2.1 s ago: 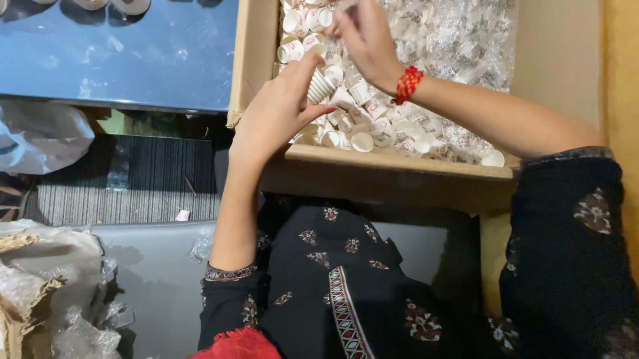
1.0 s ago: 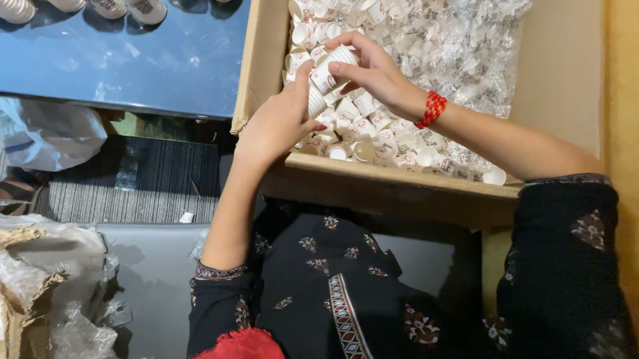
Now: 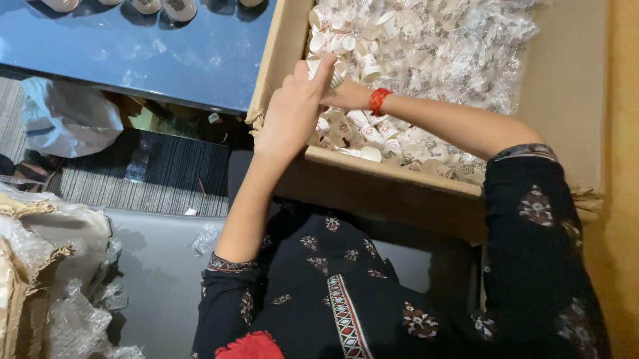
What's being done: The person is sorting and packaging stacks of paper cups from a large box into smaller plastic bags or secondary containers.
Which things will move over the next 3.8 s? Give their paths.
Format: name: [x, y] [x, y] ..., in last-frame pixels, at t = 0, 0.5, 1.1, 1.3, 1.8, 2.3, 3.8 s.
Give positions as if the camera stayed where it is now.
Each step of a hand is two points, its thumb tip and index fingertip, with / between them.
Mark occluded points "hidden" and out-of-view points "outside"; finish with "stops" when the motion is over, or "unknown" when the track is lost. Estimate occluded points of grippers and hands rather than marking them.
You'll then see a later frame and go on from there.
tall stack of white paper cups: [326, 74] [329, 91] [332, 87] [332, 91] [329, 93] [335, 77] [330, 69]
small handful of nested paper cups: hidden hidden hidden hidden hidden [384, 50] [391, 28]
left hand: [311, 102]/[327, 51] [323, 118]/[328, 65] [325, 115]/[332, 64] [325, 117]/[331, 67] [325, 123]/[330, 70] [325, 101]/[328, 44] [325, 93]/[321, 26]
right hand: [324, 106]/[323, 99] [332, 139]/[317, 125] [329, 136]/[316, 120] [330, 141]/[316, 120] [332, 152]/[319, 136] [365, 35]/[358, 30] outside/[368, 16]

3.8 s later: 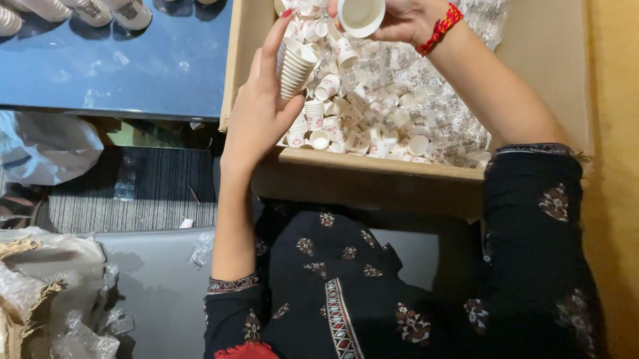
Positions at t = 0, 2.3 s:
small handful of nested paper cups: [360, 14] [349, 41]
right hand: outside/[335, 4] [332, 3]/[317, 15]

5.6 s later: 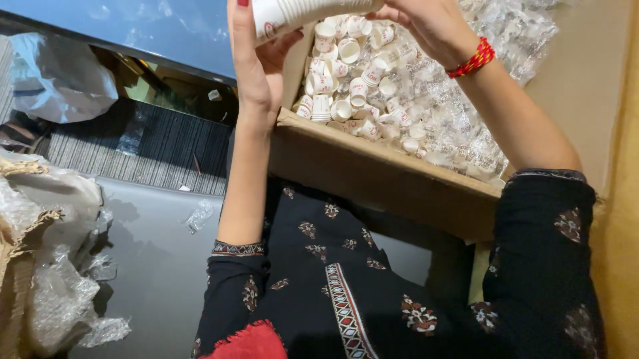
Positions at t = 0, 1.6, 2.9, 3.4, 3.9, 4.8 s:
tall stack of white paper cups: [305, 10] [229, 37] [232, 36] [230, 28] stops
clear plastic sleeve: hidden hidden [396, 31] [345, 39] [207, 61] [175, 154]
left hand: [238, 13]/outside [237, 20]/[198, 3] [248, 49]/[184, 7] [227, 45]/[166, 10] [203, 73]/[208, 44] [207, 81]/[221, 56]

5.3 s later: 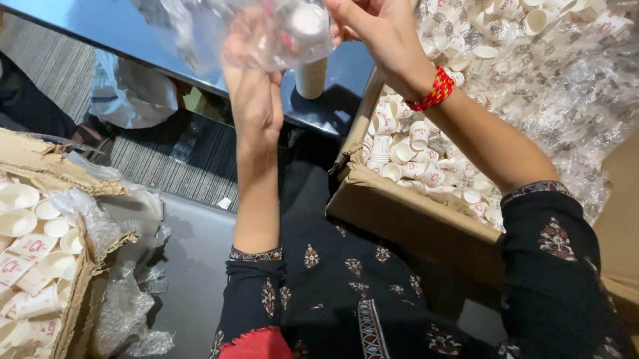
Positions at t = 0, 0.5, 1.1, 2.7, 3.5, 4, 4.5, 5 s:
tall stack of white paper cups: [310, 55] [310, 55] [310, 55] [306, 102] [346, 159] [310, 117] [317, 133] [338, 163]
clear plastic sleeve: [250, 32] [247, 13] [298, 32] [308, 106] [345, 158] [310, 117] [317, 133] [340, 165]
left hand: [266, 33]/[261, 20] [281, 44]/[277, 16] [287, 55]/[282, 45] [286, 76]/[260, 52] [277, 143]/[255, 74] [341, 131]/[277, 95] [344, 138]/[296, 113] [331, 142]/[317, 132]
right hand: [334, 3]/[330, 13] [331, 9]/[329, 19] [333, 58]/[332, 57] [310, 46]/[312, 47] [361, 92]/[361, 95] [362, 88]/[363, 62] [323, 133]/[331, 114] [331, 133]/[337, 130]

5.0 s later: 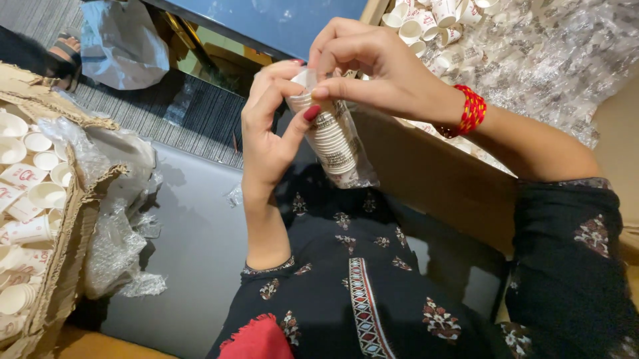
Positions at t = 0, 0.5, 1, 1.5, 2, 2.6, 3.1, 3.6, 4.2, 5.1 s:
tall stack of white paper cups: [327, 130] [307, 120] [325, 32] outside outside outside stops
clear plastic sleeve: [329, 132] [309, 120] [325, 32] outside outside outside stops
left hand: [320, 108]/[305, 96] [241, 78]/[262, 63] [316, 83]/[282, 41] [262, 20]/outside outside [416, 120]/[434, 93] [485, 146]/[508, 82] [458, 110]/[479, 64] [424, 120]/[422, 90] [423, 116]/[419, 86]
right hand: [320, 97]/[326, 94] [323, 100]/[274, 71] [314, 77]/[305, 31] [312, 90]/[301, 41] [314, 89]/[300, 64] [306, 107]/[299, 85] [323, 32]/outside [371, 101]/[360, 74] [376, 105]/[368, 79] [388, 103]/[378, 86]

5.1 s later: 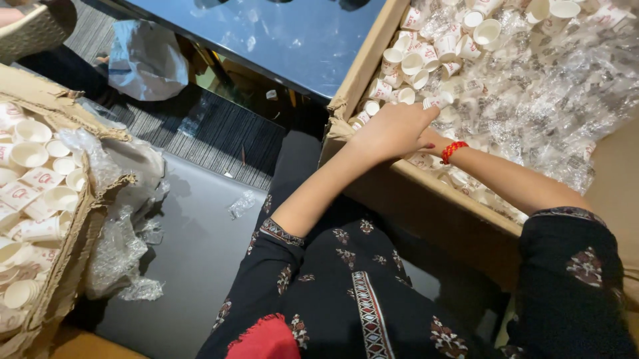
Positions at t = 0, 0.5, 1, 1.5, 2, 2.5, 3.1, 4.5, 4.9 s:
short stack of white paper cups: hidden [424, 123] [443, 141] [471, 118] [468, 142] [461, 146] [451, 129] [452, 107] [449, 94]
few white paper cups with red print: hidden hidden hidden hidden hidden hidden hidden [471, 136] [486, 97]
left hand: [432, 144]/[429, 117] [433, 137]/[441, 75] [442, 157]/[483, 93] [447, 138]/[474, 88] [436, 154]/[489, 124] [440, 164]/[501, 131] [435, 148]/[469, 109] [422, 121]/[482, 98] [417, 123]/[475, 79]
right hand: [397, 130]/[389, 114] [415, 109]/[407, 89] [456, 120]/[439, 104] [481, 129]/[464, 106] [473, 150]/[449, 122] [472, 145]/[443, 124] [411, 138]/[401, 141] [460, 126]/[456, 135] [480, 76]/[466, 94]

